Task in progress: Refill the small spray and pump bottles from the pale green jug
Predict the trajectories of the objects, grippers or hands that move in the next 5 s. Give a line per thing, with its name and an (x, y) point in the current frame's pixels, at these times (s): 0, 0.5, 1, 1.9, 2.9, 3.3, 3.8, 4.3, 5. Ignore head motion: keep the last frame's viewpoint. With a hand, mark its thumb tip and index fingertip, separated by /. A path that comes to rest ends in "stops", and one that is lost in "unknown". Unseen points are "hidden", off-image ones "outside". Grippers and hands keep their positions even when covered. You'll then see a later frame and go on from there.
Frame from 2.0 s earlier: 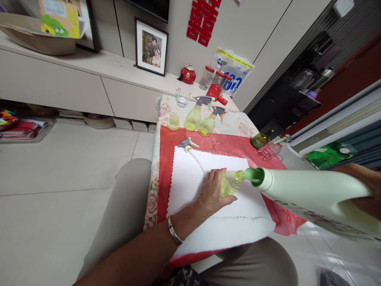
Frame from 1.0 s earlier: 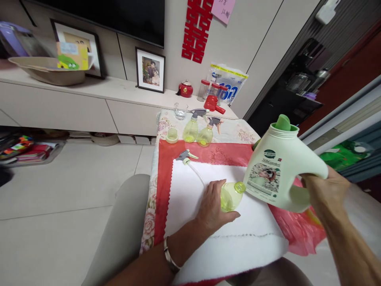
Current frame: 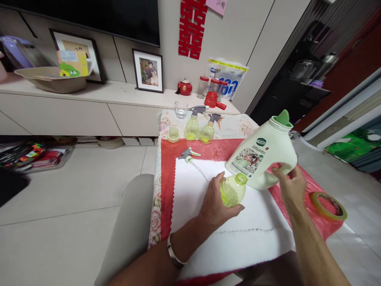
translucent yellow spray bottle: (233, 191) (218, 181) (218, 183) (227, 186) (230, 191) (232, 191) (239, 205) stops
grey and green trigger spray head: (188, 154) (188, 154) (188, 154) (287, 98) (256, 142) (254, 142) (247, 147) (246, 157) (247, 175)
left hand: (240, 208)/(224, 173) (226, 191)/(209, 167) (223, 190)/(209, 166) (233, 200)/(219, 173) (238, 211)/(224, 175) (245, 194)/(236, 170) (248, 175)/(247, 175) (241, 182)/(243, 180) (243, 189)/(243, 181)
right hand: (274, 166)/(281, 163) (231, 184)/(231, 181) (200, 165)/(200, 166) (265, 152)/(267, 150) (243, 180)/(244, 179) (243, 182)/(242, 182) (245, 185)/(240, 185) (253, 186)/(248, 177) (242, 188)/(238, 174)

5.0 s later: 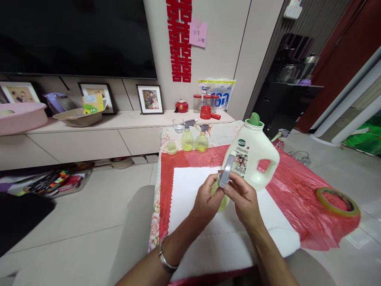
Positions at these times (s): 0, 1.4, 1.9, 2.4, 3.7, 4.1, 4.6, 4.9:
grey and green trigger spray head: (226, 172) (218, 174) stops
left hand: (225, 185)/(227, 178) (222, 182)/(226, 175) (222, 180)/(225, 175) (220, 180)/(224, 174) (214, 181)/(220, 175) (213, 181)/(219, 176) stops
right hand: (224, 184)/(221, 173) (226, 184)/(222, 179) stops

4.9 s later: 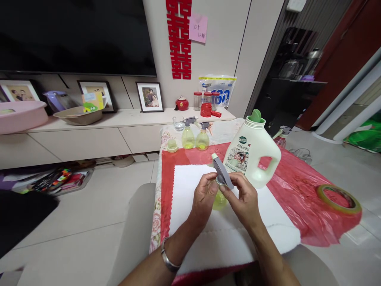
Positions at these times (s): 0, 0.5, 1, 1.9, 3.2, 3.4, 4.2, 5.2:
grey and green trigger spray head: (221, 172) (222, 172) (224, 173) (225, 172) (228, 174) (228, 174) (229, 179) (221, 175)
left hand: (216, 180)/(218, 176) (217, 179)/(219, 175) (225, 189)/(221, 176) (219, 180)/(218, 176) (226, 188)/(220, 173) (227, 185)/(220, 173) stops
right hand: (222, 184)/(223, 180) (224, 184)/(223, 178) (223, 186)/(226, 181) (221, 185)/(225, 178) (217, 196)/(218, 176) stops

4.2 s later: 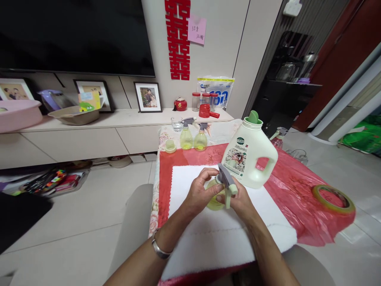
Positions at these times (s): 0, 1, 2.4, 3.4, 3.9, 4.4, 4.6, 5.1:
grey and green trigger spray head: (227, 180) (219, 176) (221, 173) (222, 171) (223, 173) stops
left hand: (224, 185)/(221, 176) (224, 185)/(223, 176) (220, 181)/(221, 178) (216, 181)/(217, 178) (216, 181)/(219, 179) (215, 181)/(217, 178) (214, 181)/(216, 178) (222, 189)/(216, 176)
right hand: (216, 197)/(217, 179) (218, 197)/(217, 178) (222, 184)/(232, 161) (222, 184)/(235, 162) (217, 185)/(236, 162) (219, 185)/(241, 163) (219, 185)/(242, 163) (236, 183)/(237, 171)

